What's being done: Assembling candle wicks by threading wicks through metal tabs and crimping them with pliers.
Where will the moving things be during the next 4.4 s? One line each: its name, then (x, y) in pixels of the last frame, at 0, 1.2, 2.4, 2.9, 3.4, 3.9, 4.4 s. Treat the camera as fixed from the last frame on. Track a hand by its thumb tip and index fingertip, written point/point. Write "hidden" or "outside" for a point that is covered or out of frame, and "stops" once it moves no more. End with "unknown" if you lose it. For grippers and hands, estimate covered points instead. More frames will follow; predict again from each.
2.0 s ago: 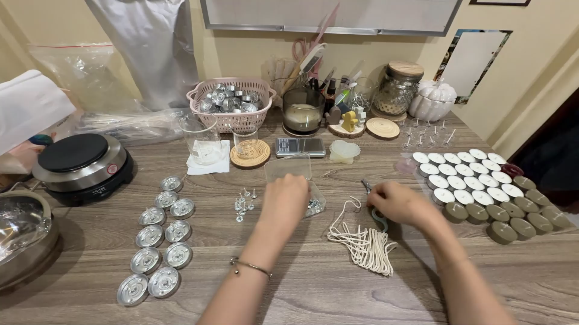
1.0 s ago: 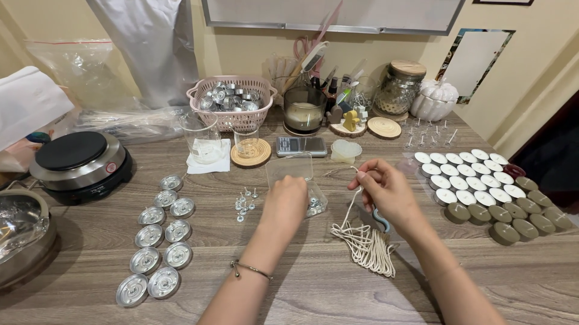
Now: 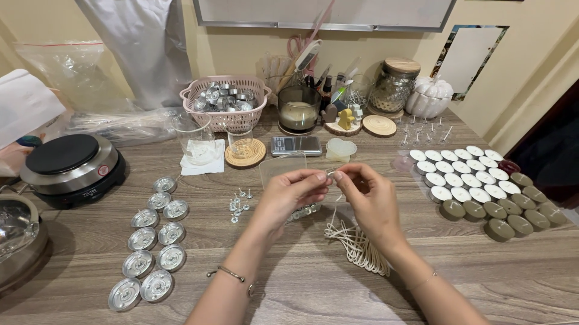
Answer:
light blue scissors: (374, 210) (374, 210) (374, 210) (374, 210) (370, 203) (344, 188) (322, 192)
small metal wick tab: (327, 176) (329, 177) (330, 177) (316, 168) (310, 164) stops
left hand: (319, 175)/(327, 174) (325, 180)/(329, 174) (326, 183)/(329, 175) (314, 173)/(316, 169) (307, 168)/(309, 163) (303, 166)/(306, 161) (303, 165)/(306, 160)
right hand: (339, 177)/(335, 174) (337, 182)/(331, 179) (337, 180)/(332, 178) (374, 199)/(380, 197) (379, 214)/(381, 198) (342, 193)/(330, 183) (328, 194)/(307, 200)

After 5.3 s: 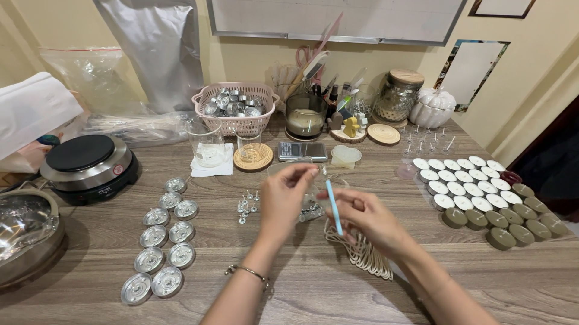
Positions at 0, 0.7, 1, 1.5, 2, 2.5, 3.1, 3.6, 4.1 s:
light blue scissors: (332, 201) (388, 195) (385, 201) (383, 205) hidden hidden (400, 208) stops
small metal wick tab: (318, 168) (287, 177) (274, 180) (254, 186) stops
left hand: (314, 172)/(315, 169) (249, 175)/(246, 174) (251, 182)/(247, 178) (307, 197)/(300, 198) (306, 190)/(309, 191) (319, 167)/(321, 165) (324, 175)/(325, 166) (326, 177)/(329, 164) (327, 175)/(329, 161)
right hand: (330, 206)/(318, 199) (385, 204)/(393, 196) (385, 210)/(392, 201) (386, 211)/(381, 210) (366, 198)/(367, 199) (347, 162)/(345, 154) (335, 172)/(332, 165) stops

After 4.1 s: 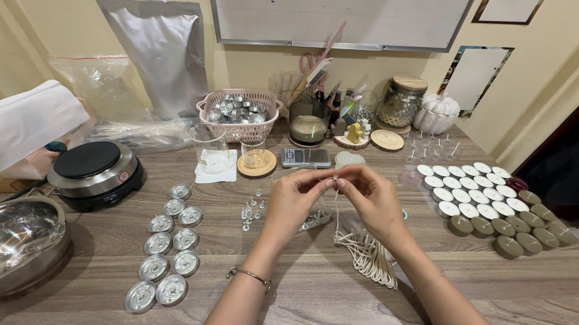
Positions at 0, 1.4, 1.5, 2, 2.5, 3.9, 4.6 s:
light blue scissors: (404, 215) hidden hidden hidden hidden (351, 184) (352, 185)
small metal wick tab: (335, 179) (338, 181) (336, 183) (336, 186) (334, 185) (338, 187) (342, 194)
left hand: (330, 182)/(333, 169) (331, 184)/(334, 176) (328, 186)/(332, 179) (330, 191)/(333, 183) (328, 187)/(330, 180) (330, 191)/(333, 186) (338, 199)/(338, 194)
right hand: (340, 183)/(337, 175) (343, 186)/(334, 179) (342, 188)/(334, 181) (342, 191)/(333, 183) (340, 188)/(337, 169) (344, 188)/(344, 173) (349, 195)/(344, 178)

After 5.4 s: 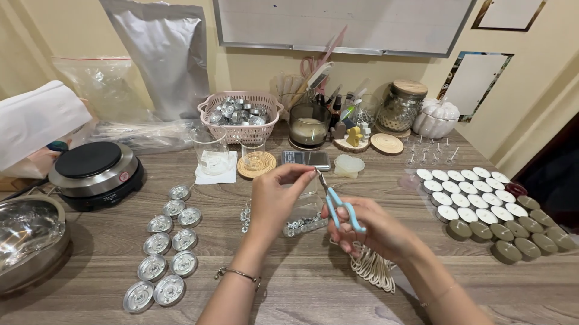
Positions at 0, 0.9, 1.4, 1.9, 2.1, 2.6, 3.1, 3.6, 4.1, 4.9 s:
bundle of white wick string: (373, 268) (371, 266) (370, 265) (366, 257) (366, 257) (366, 257) (366, 257) (363, 257) (372, 262) (369, 264)
light blue scissors: (337, 202) (339, 201) (337, 205) (341, 208) (360, 187) (375, 205) (371, 217) hidden hidden hidden
left hand: (313, 176)/(314, 170) (317, 180)/(319, 175) (317, 178)/(318, 172) (316, 173)/(318, 168) (276, 169)/(276, 167) (246, 196)/(246, 192) (281, 195)/(276, 194) (272, 207)/(275, 204) (304, 188)/(298, 190) (317, 186)/(321, 186)
right hand: (336, 211)/(323, 217) (343, 205)/(320, 213) (333, 214)/(317, 204) (340, 215)/(325, 200) (356, 198)/(359, 180) (375, 215)/(382, 209) (374, 226)/(376, 219) (343, 210)/(348, 216) (339, 193)/(331, 188) (336, 195)/(335, 189)

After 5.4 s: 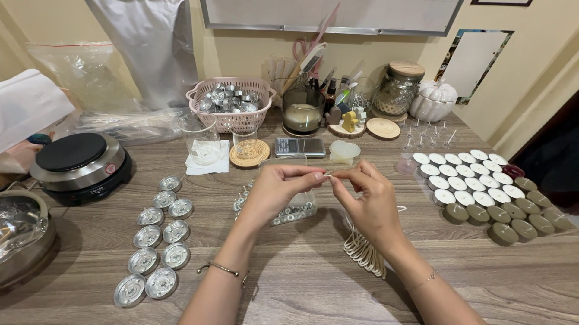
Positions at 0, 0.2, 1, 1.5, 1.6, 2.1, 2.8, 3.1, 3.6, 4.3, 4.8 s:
light blue scissors: hidden hidden hidden hidden (366, 193) (371, 199) (366, 170) (326, 188) (329, 188) (337, 185) (355, 195)
small metal wick tab: (325, 175) (328, 174) (330, 174) (331, 176) (330, 174) (324, 170) (310, 159) (306, 153) (313, 156) hidden hidden
left hand: (317, 176)/(323, 171) (322, 179)/(326, 173) (324, 180)/(327, 166) (328, 182)/(327, 177) (325, 181)/(326, 174) (317, 175)/(319, 169) (305, 164)/(307, 160) (300, 158)/(301, 153) (306, 162)/(308, 156) (281, 150)/(282, 147) (229, 187)/(222, 185)
right hand: (333, 183)/(333, 175) (333, 182)/(334, 176) (337, 180)/(333, 174) (336, 180)/(334, 173) (338, 178)/(336, 172) (370, 210)/(378, 210) (371, 190)/(370, 176) (328, 204)/(311, 198) (332, 200)/(310, 192) (331, 190)/(319, 178) (359, 211)/(356, 187)

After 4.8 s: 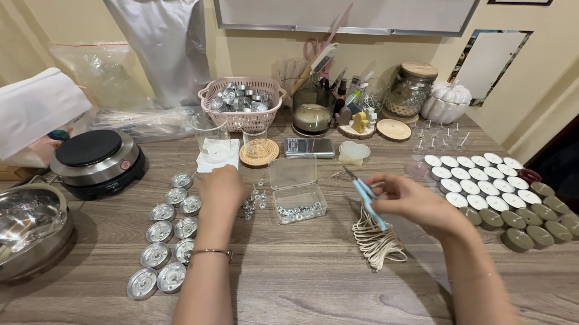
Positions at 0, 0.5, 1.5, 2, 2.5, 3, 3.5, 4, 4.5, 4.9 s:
bundle of white wick string: (376, 242) (376, 242) (379, 237) (375, 246) (371, 250) (368, 251) (369, 249) stops
light blue scissors: (365, 196) (396, 165) (403, 183) (408, 193) stops
small metal wick tab: hidden hidden hidden (322, 178) (335, 180) stops
left hand: (240, 185)/(233, 182) (243, 171)/(237, 172) (316, 201)/(316, 198) (316, 177)/(318, 176) (328, 182)/(334, 176) (331, 182)/(336, 177) (329, 179)/(333, 172) (333, 184)/(337, 174) stops
right hand: (369, 212)/(366, 188) (396, 170)/(393, 157) (376, 185)/(379, 189) (342, 187)/(340, 185) (341, 186)/(344, 184) (342, 183)/(348, 183) (341, 184)/(344, 182) stops

